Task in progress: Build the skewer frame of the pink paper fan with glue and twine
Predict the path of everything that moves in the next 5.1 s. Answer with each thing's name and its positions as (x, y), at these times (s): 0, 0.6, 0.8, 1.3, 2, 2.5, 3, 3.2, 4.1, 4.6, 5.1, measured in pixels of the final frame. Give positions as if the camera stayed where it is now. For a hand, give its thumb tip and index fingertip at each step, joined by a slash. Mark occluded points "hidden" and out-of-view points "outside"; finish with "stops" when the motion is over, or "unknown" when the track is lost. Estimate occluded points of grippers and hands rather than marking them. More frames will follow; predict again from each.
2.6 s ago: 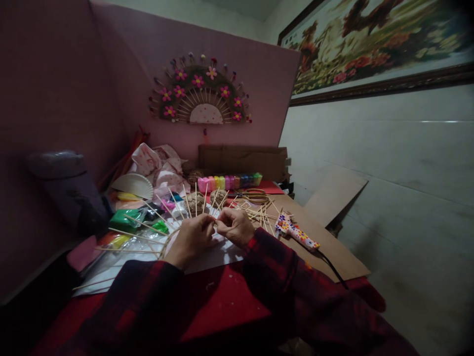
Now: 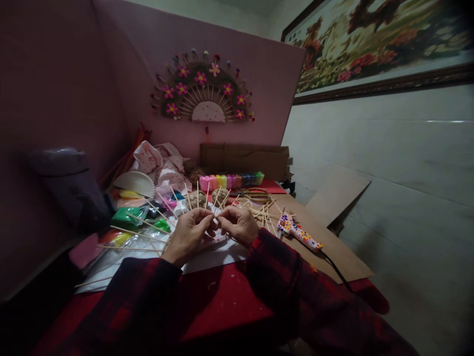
jute twine: (216, 220) (216, 222) (215, 222) (216, 222) (215, 219) (218, 220) (217, 219) (216, 220) (219, 218) (248, 199) (231, 211)
left hand: (217, 215)/(215, 219) (220, 220)/(216, 222) (218, 225)/(214, 225) (220, 226)/(214, 224) (215, 216)/(215, 217) (214, 219)/(213, 222) (221, 219)/(216, 220) (220, 220)/(215, 222) (218, 215)/(216, 221) (217, 233)/(213, 221) (212, 223)/(212, 215)
right hand: (217, 219)/(218, 224) (218, 221)/(219, 226) (218, 223)/(219, 227) (219, 223)/(220, 227) (217, 219)/(219, 225) (220, 218)/(221, 224) (216, 217)/(219, 223) (217, 219)/(217, 224) (220, 215)/(223, 218) (259, 191)/(258, 193) (233, 212)/(235, 213)

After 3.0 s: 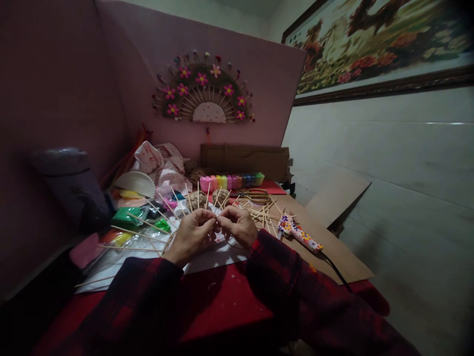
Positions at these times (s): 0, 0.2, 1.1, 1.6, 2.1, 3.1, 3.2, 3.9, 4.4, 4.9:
pink paper fan with skewers: (190, 226) (190, 227) (192, 225) (189, 227) (186, 221) (172, 216) (175, 216) (179, 219) stops
jute twine: (218, 220) (216, 220) (219, 218) (249, 200) (231, 211) (247, 198) stops
left hand: (222, 219)/(217, 221) (221, 220)/(215, 222) (218, 215)/(216, 222) (218, 234)/(214, 222) (213, 223)/(213, 215) (198, 220)/(197, 210) (200, 222)/(199, 211) (203, 222)/(201, 212) stops
right hand: (216, 217)/(219, 224) (217, 220)/(218, 224) (221, 215)/(224, 218) (259, 192)/(259, 193) (234, 213)/(236, 213) (254, 194)/(252, 197) (254, 194)/(253, 197) (252, 194)/(252, 198) (249, 193)/(251, 195) (250, 193)/(251, 194)

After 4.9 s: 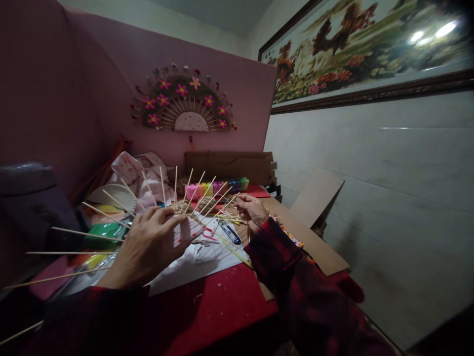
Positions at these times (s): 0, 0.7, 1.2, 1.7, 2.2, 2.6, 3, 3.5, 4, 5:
pink paper fan with skewers: (162, 229) (164, 228) (160, 227) (159, 228) (160, 228) (164, 234) (161, 243) (160, 239) stops
jute twine: (233, 202) (235, 201) (223, 207) (219, 211) (217, 214) (215, 218) (213, 225) stops
left hand: (189, 234)/(187, 220) (190, 236)/(188, 217) (187, 230)/(186, 215) (186, 228)/(185, 215) (188, 231)/(186, 216) (186, 237)/(189, 224) (207, 232)/(204, 227) (202, 225)/(205, 227) (204, 222)/(206, 219) (208, 221)/(207, 222)
right hand: (233, 199)/(235, 200) (239, 191)/(239, 197) (225, 203)/(225, 207) (221, 210)/(220, 212) (219, 214)/(221, 216) (217, 222)/(217, 221) (213, 228)/(213, 226) (212, 226)/(211, 224) (211, 225)/(211, 224) (272, 208)/(271, 213)

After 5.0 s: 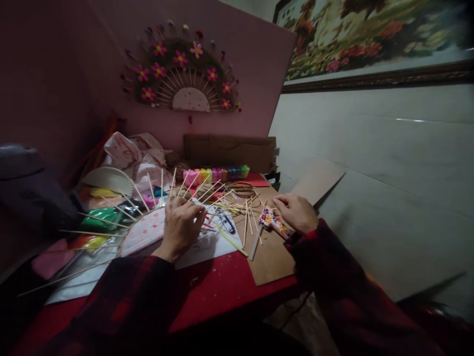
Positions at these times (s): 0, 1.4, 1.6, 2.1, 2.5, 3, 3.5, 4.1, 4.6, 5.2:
floral hot glue gun: (276, 222) (267, 214) (251, 217) (234, 223) (228, 224) stops
right hand: (270, 202)/(268, 206) (266, 215)/(260, 219) (251, 214)/(241, 221) (233, 217)/(226, 228) (227, 221)/(221, 232) (226, 221)/(221, 234) (225, 220)/(221, 233) (224, 221)/(220, 235) (224, 221)/(221, 235) (223, 224)/(222, 242)

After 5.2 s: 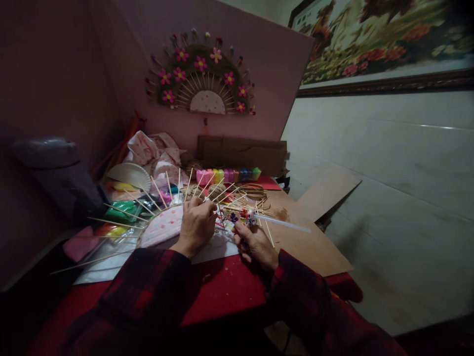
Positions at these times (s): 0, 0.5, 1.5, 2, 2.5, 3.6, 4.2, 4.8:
floral hot glue gun: (241, 222) (246, 220) (292, 203) (274, 216) stops
right hand: (237, 222)/(235, 240) (242, 218)/(236, 230) (276, 204)/(279, 205) (273, 224)/(277, 212) (219, 218)/(218, 212) (220, 212)/(221, 214) (222, 210)/(222, 210) (222, 210)/(222, 210)

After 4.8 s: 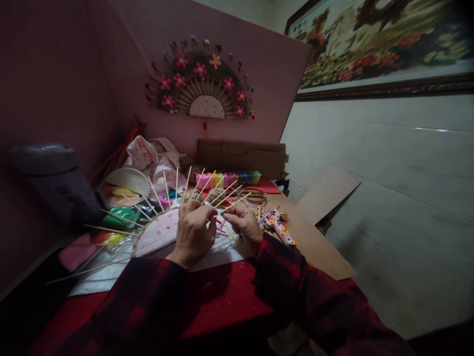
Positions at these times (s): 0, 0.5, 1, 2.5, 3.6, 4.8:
pink paper fan with skewers: (169, 227) (169, 228) (168, 226) (167, 229) (168, 228) (190, 194)
jute twine: (221, 215) (222, 214) (224, 214) (222, 216) (232, 210) (250, 201)
left hand: (213, 218)/(216, 218) (214, 218)/(217, 218) (213, 215)/(215, 216) (214, 219)/(217, 220) (213, 217)/(217, 217) (203, 204)/(204, 198)
right hand: (223, 215)/(223, 215) (222, 214)/(223, 215) (227, 215)/(224, 213) (223, 215)/(224, 217) (235, 203)/(236, 210) (253, 197)/(250, 207)

